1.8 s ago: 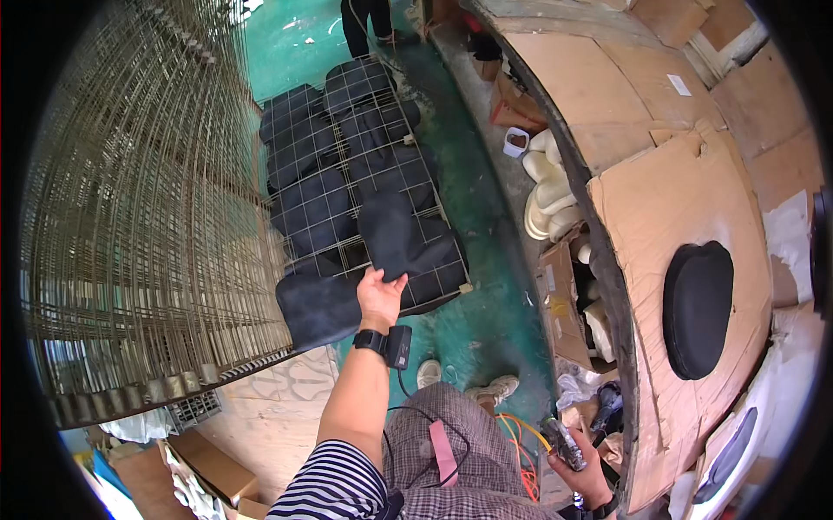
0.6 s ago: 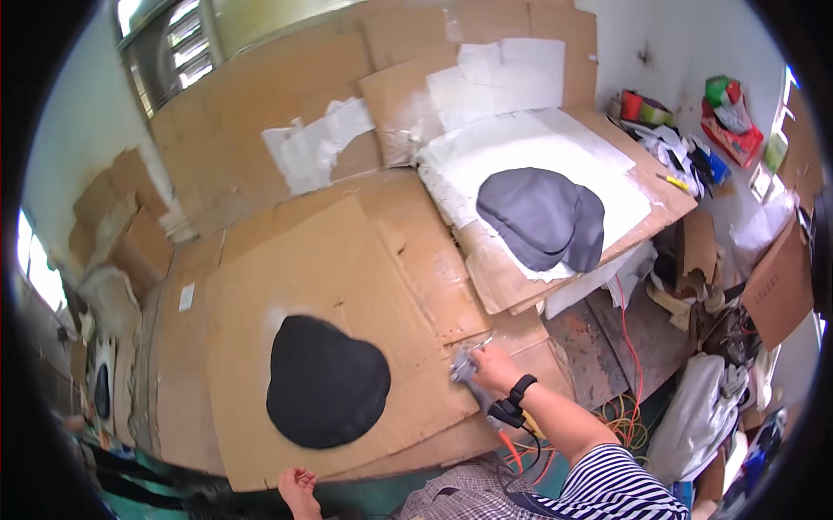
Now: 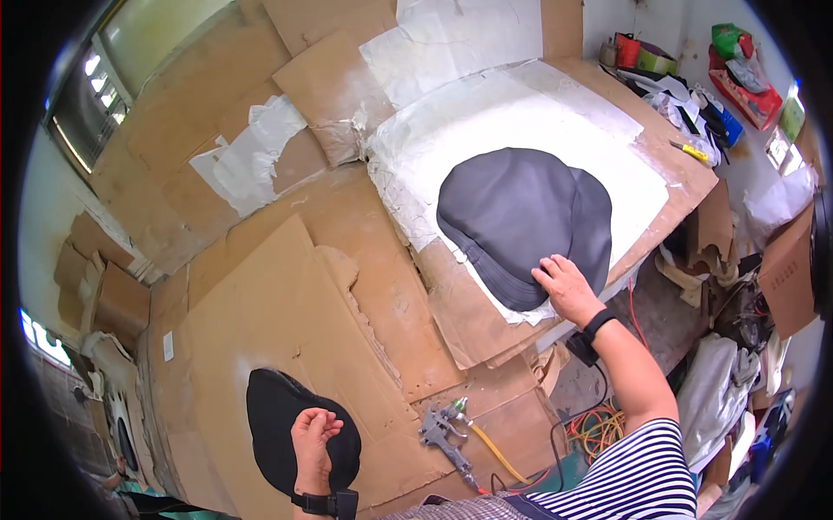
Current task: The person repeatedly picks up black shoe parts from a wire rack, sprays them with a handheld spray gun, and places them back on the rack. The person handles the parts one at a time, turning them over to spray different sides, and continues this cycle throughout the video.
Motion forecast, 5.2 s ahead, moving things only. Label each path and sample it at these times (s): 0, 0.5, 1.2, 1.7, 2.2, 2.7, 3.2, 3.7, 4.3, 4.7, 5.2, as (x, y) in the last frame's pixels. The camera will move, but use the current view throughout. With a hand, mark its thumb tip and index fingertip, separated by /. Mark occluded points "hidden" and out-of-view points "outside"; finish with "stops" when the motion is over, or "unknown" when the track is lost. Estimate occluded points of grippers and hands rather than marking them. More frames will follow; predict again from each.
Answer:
stack of black leather pieces: (510, 224) (505, 212) (470, 217) (393, 424) (242, 462) (276, 443) (266, 436) (273, 438) (283, 442) stops
left hand: (320, 412)/(324, 414) (355, 383)/(358, 383) (459, 334)/(436, 283) (389, 403)/(385, 382) (252, 484)/(246, 467) (278, 465)/(276, 454) (267, 460)/(263, 449) (269, 458)/(268, 448) (279, 471)/(265, 456) (281, 469)/(277, 464) (273, 466)/(272, 464)
right hand: (552, 286)/(538, 271) (543, 273)/(535, 264) (532, 252)/(506, 239) (484, 415)/(437, 400) (241, 407)/(235, 381) (306, 425)/(314, 403) (315, 424)/(320, 412) (318, 416)/(326, 404) (350, 433)/(352, 412) (337, 432)/(350, 420) (349, 433)/(353, 416)

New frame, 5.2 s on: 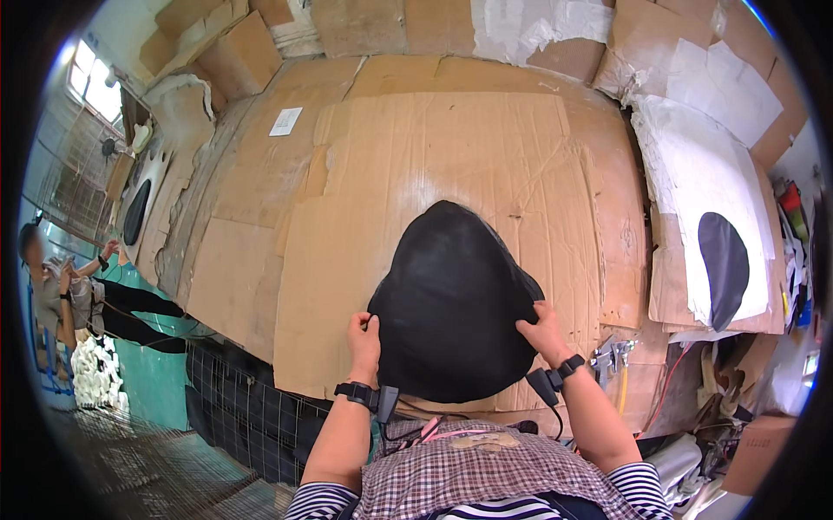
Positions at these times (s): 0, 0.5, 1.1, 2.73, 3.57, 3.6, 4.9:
stack of black leather pieces: (452, 304) (450, 302) (451, 301) (455, 305) (560, 341) (560, 341) hidden
black leather piece: (724, 266) (724, 266) (724, 266) (720, 264) (687, 373) (676, 382) (446, 305)
left hand: (375, 318)/(370, 314) (380, 303)/(371, 301) (378, 307)/(373, 310) (415, 299)/(392, 283) (693, 346)/(702, 275) (696, 355)/(709, 281) (403, 314)/(398, 307)
right hand: (520, 323)/(529, 307) (519, 295)/(527, 275) (526, 296)/(529, 302) (722, 322)/(724, 312) (737, 309)/(737, 296) (731, 320)/(731, 307) (483, 276)/(484, 242)

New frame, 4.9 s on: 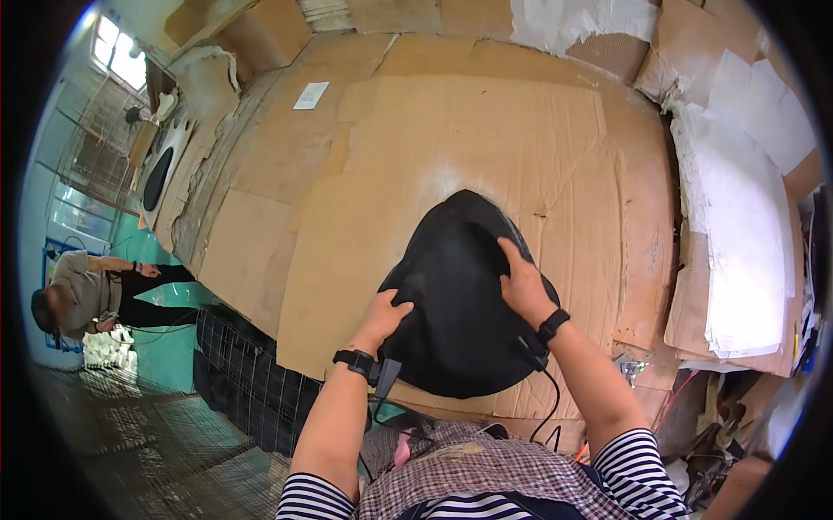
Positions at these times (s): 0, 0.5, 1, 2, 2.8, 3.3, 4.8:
metal spray gun: (630, 369) (630, 369) (621, 373) outside outside outside outside
left hand: (412, 304)/(408, 295) (390, 298)/(378, 284) (437, 367)/(440, 335) (327, 367)/(318, 350) (334, 358)/(331, 344) (372, 345)/(374, 336) (410, 332)/(408, 320)
right hand: (499, 273)/(504, 238) (609, 339)/(621, 318) (608, 391)/(632, 364) outside outside outside outside

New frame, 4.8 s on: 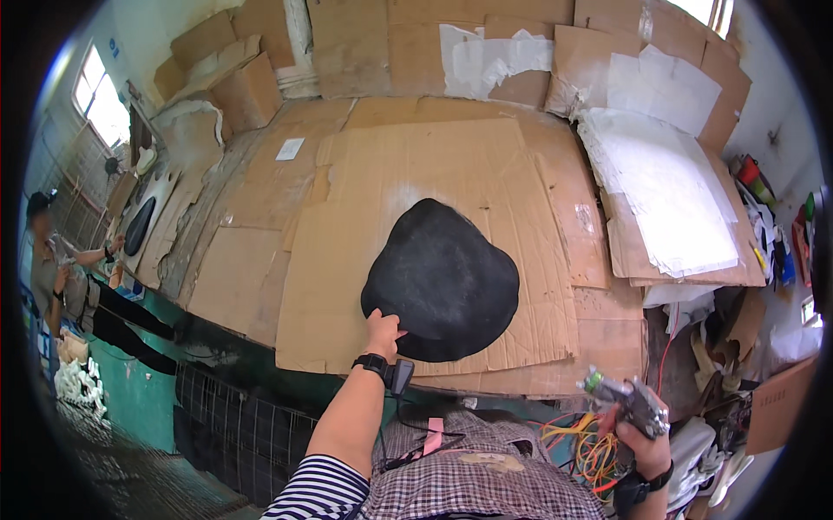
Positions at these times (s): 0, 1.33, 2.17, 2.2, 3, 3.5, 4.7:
metal spray gun: (631, 402) (610, 401) (621, 395) (624, 396) (620, 444) (650, 414) (405, 450)
black leather piece: (440, 282) (283, 319) (289, 314) (288, 317) (293, 320) (288, 336) (285, 476)
left hand: (399, 315)/(395, 307) (230, 315)/(228, 300) (238, 319)/(236, 305) (237, 320)/(235, 307) (245, 320)/(243, 307) (242, 338)/(237, 324) (285, 492)/(281, 493)
right hand: (620, 430)/(621, 390) (596, 430)/(604, 385) (604, 426)/(611, 388) (609, 420)/(615, 384) (606, 472)/(618, 424) (638, 440)/(649, 400) (414, 470)/(407, 440)

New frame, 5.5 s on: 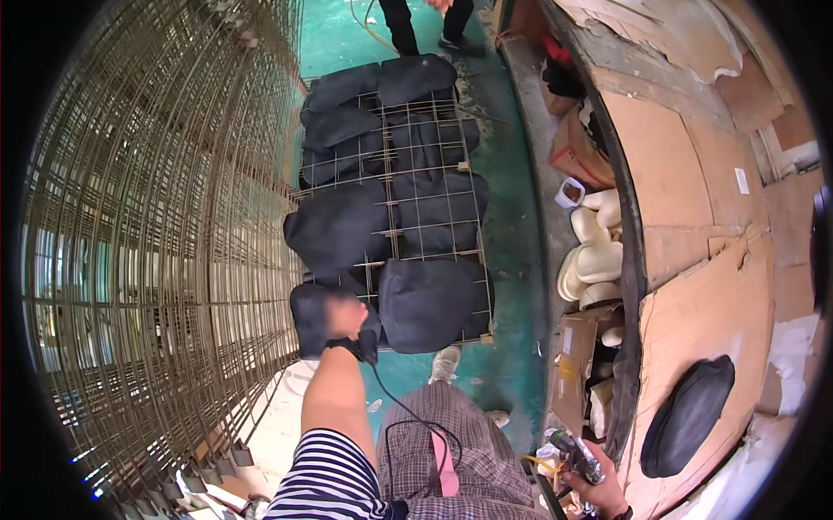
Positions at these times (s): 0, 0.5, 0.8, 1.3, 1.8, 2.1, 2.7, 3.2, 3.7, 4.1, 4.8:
metal spray gun: (575, 455) (609, 514) outside outside (596, 515) (584, 498) (569, 458) (581, 479) outside outside hidden
black leather piece: (687, 416) (687, 416) (684, 411) (704, 434) (630, 411) (501, 348) (446, 207) stops
left hand: (352, 301)/(332, 297) (640, 375)/(643, 369) (665, 391)/(670, 377) (732, 402)/(733, 401) (591, 428)/(611, 392) (461, 335)/(472, 323) (421, 226)/(415, 218) (426, 310)/(414, 298) (435, 349)/(430, 361) (530, 364)/(526, 358) (535, 350)/(531, 345)
right hand: (567, 473)/(578, 438) outside/(612, 502) outside outside outside/(599, 505) (570, 512)/(588, 487) (555, 472)/(571, 446) (568, 491)/(585, 467) outside outside unknown

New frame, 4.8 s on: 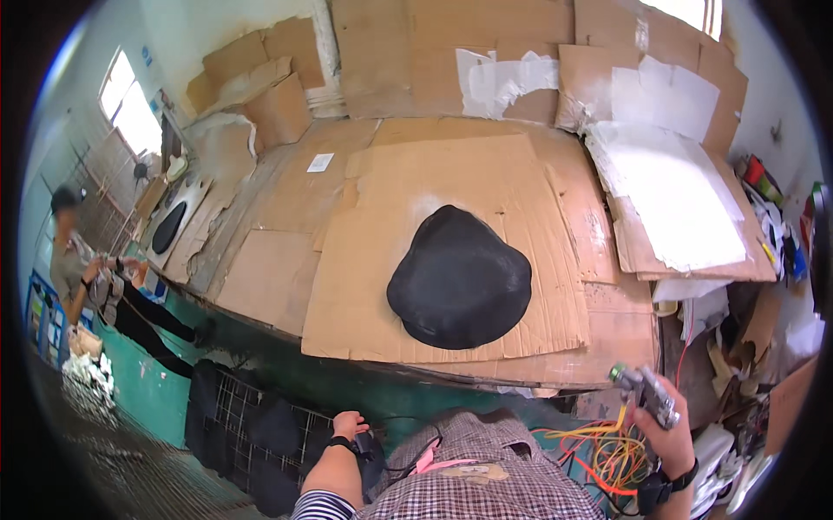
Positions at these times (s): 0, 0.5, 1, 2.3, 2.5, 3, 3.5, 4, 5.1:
metal spray gun: (648, 393) (616, 346) (637, 387) (653, 342) (654, 360) (658, 368) (656, 359) (657, 387) (626, 380)
black leather piece: (458, 279) (458, 279) (458, 279) (458, 279) (460, 277) (460, 278) (432, 257) (308, 351) (325, 355)
left hand: (356, 413)/(358, 413) (361, 411)/(362, 409) (371, 363)/(372, 362) (407, 311)/(408, 313) (410, 310)/(411, 310) (428, 321)/(422, 314) (352, 253)/(351, 240) (256, 334)/(251, 320) (276, 341)/(272, 329)
right hand: (634, 411)/(641, 378) (602, 369)/(604, 342) (628, 406)/(630, 370) (649, 363)/(647, 341) (649, 377)/(646, 350) (655, 386)/(651, 356) (651, 379)/(645, 348) (650, 408)/(651, 373) (616, 408)/(619, 367)

